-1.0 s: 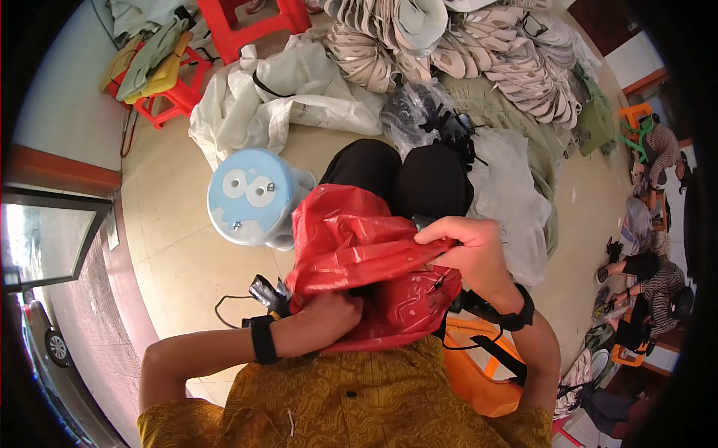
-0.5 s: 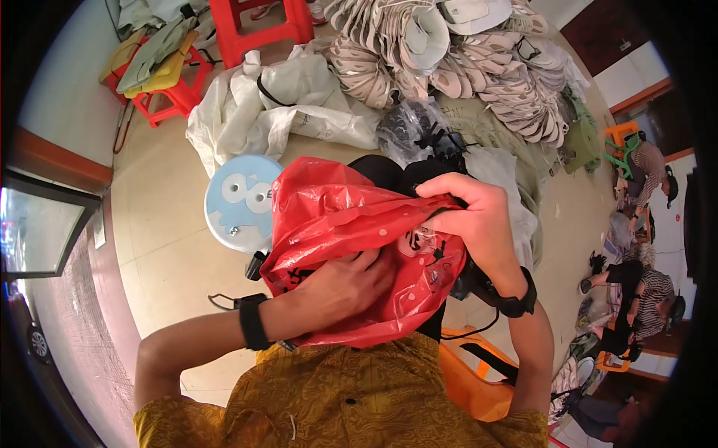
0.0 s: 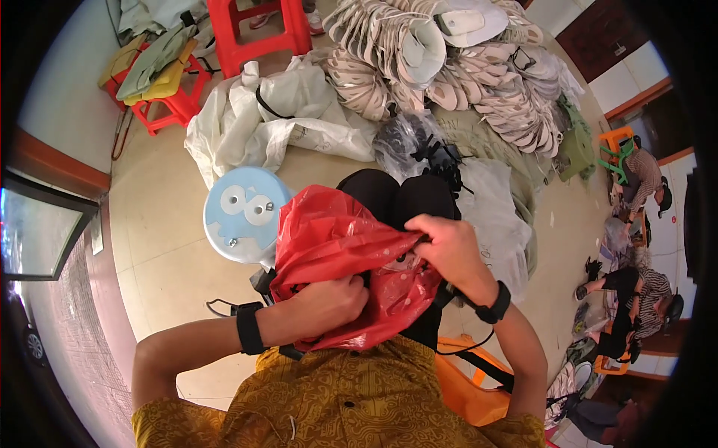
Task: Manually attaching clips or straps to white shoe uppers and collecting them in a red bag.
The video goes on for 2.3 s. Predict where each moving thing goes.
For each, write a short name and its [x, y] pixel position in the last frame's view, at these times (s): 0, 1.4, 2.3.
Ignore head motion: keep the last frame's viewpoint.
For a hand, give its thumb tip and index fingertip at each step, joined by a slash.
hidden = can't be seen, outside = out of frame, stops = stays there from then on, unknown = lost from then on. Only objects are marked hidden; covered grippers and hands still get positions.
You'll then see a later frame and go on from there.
red plastic bag: [350, 263] [340, 252] [370, 272]
left hand: [344, 304]/[348, 295] [403, 328]/[385, 303] [243, 251]/[241, 242]
right hand: [420, 245]/[414, 227] [411, 306]/[410, 295] [390, 381]/[386, 372]

